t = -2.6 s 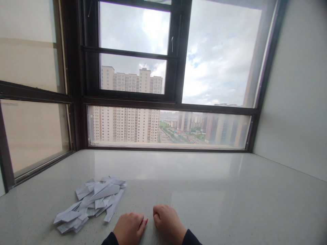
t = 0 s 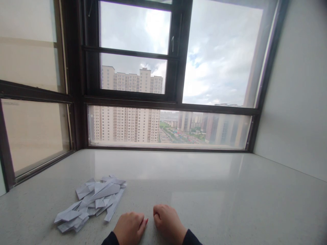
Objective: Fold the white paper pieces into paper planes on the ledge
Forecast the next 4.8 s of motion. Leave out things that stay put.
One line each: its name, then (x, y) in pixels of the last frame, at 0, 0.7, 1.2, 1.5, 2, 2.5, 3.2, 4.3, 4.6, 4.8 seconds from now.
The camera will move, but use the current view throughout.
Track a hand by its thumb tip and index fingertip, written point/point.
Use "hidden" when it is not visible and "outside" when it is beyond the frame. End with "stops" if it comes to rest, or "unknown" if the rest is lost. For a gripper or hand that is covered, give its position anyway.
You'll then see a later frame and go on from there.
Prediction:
pile of folded white paper pieces: (92, 203) (92, 203) (92, 203) (92, 203) (98, 203) (107, 203) (129, 208) (117, 205) stops
white paper plane: (106, 191) (106, 191) (106, 191) (106, 191) (111, 190) (121, 188) (143, 199) (146, 198) stops
left hand: (145, 219)/(141, 230) (146, 219)/(141, 230) (146, 219)/(141, 229) (145, 220)/(140, 230) (104, 183)/(104, 180) (111, 191)/(112, 183) (133, 192)/(133, 175) (146, 220)/(157, 209) (136, 207)/(144, 189) (138, 203)/(144, 192)
right hand: (158, 216)/(154, 220) (158, 215)/(154, 220) (158, 216)/(154, 221) (158, 216)/(154, 221) (159, 216)/(154, 221) (158, 216)/(154, 221) (159, 213)/(155, 219) (155, 207)/(151, 195) (154, 202)/(152, 193) (155, 200)/(155, 192)

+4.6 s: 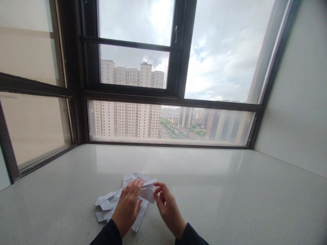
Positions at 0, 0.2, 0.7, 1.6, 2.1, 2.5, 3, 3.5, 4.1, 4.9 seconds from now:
white paper plane: (148, 191) (148, 190) (148, 191) (149, 185) (156, 189) (161, 186) (160, 187) stops
narrow white paper plane: hidden hidden hidden hidden (137, 186) (138, 189) (137, 188) (133, 172) (139, 174) (151, 182)
left hand: (138, 200)/(145, 183) (140, 196)/(146, 185) (138, 197)/(145, 185) (146, 192)/(146, 181) (150, 198)/(149, 183) (138, 196)/(137, 184) (134, 198)/(136, 185) (132, 183)/(133, 178) (136, 185)/(138, 178) (149, 204)/(151, 190)
right hand: (156, 196)/(153, 186) (157, 193)/(156, 186) (158, 191)/(158, 186) (153, 194)/(152, 187) (154, 193)/(154, 199) (159, 187)/(163, 198) (157, 188)/(162, 200) (157, 188)/(162, 200) (156, 188)/(160, 199) (156, 189)/(157, 201)

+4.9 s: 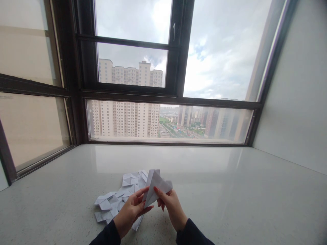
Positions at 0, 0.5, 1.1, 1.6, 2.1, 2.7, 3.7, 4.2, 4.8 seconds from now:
white paper plane: (158, 186) (158, 186) (158, 186) (158, 186) (158, 186) (157, 185) (155, 185) (162, 181) (165, 179)
square folded white paper: (128, 193) (128, 193) (128, 193) (128, 193) (128, 193) (128, 193) (128, 193) (128, 193) (135, 195)
left hand: (149, 202)/(151, 189) (153, 213)/(156, 190) (153, 206)/(154, 187) (154, 210)/(154, 187) (151, 204)/(151, 184) (154, 205)/(158, 197) (149, 198)/(149, 186) (132, 188)/(135, 180) (134, 198)/(139, 184)
right hand: (156, 188)/(157, 199) (157, 186)/(159, 199) (156, 187)/(157, 198) (157, 186)/(158, 199) (155, 187)/(154, 197) (153, 189)/(156, 193) (154, 189)/(154, 199) (161, 184)/(166, 196) (163, 182)/(167, 194)

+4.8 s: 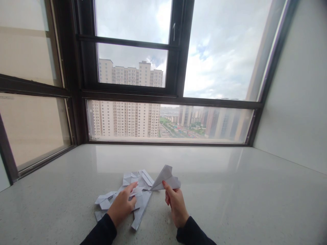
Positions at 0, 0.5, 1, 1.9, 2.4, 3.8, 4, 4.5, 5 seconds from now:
square folded white paper: (136, 195) (124, 178) (115, 175) (136, 191) (133, 199) stops
left hand: (134, 197)/(139, 184) (125, 178)/(126, 175) (117, 175)/(117, 169) (137, 188)/(136, 177) (124, 185)/(128, 175) (122, 193)/(124, 183) stops

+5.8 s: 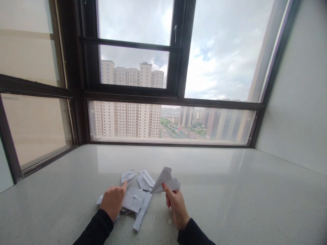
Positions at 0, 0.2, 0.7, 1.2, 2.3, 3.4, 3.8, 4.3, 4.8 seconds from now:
white paper plane: (166, 182) (165, 181) (158, 187) (160, 186) (159, 188) (151, 184) (153, 186) stops
small white paper plane: (128, 177) (132, 177) (146, 173) (156, 184) (154, 188) (147, 182) stops
left hand: (120, 192)/(126, 184) (124, 186)/(128, 178) (136, 190)/(142, 179) (149, 203)/(158, 197) (153, 196)/(155, 206) (147, 190)/(150, 196) (149, 192)/(152, 201) (146, 189)/(151, 200) (146, 190)/(152, 195)
right hand: (163, 184)/(167, 196) (163, 184)/(166, 195) (157, 189)/(160, 201) (156, 194)/(161, 205) (155, 198)/(157, 205) (166, 183)/(162, 192) (162, 185)/(164, 195) stops

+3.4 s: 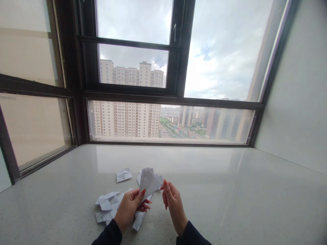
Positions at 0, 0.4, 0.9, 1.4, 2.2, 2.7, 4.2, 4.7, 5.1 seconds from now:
left hand: (146, 189)/(149, 196) (148, 192)/(151, 200) (145, 188)/(150, 199) (145, 189)/(151, 194) (146, 190)/(151, 195) (148, 192)/(153, 196) (146, 190)/(153, 196) (151, 196)/(154, 196) (152, 196)/(154, 197)

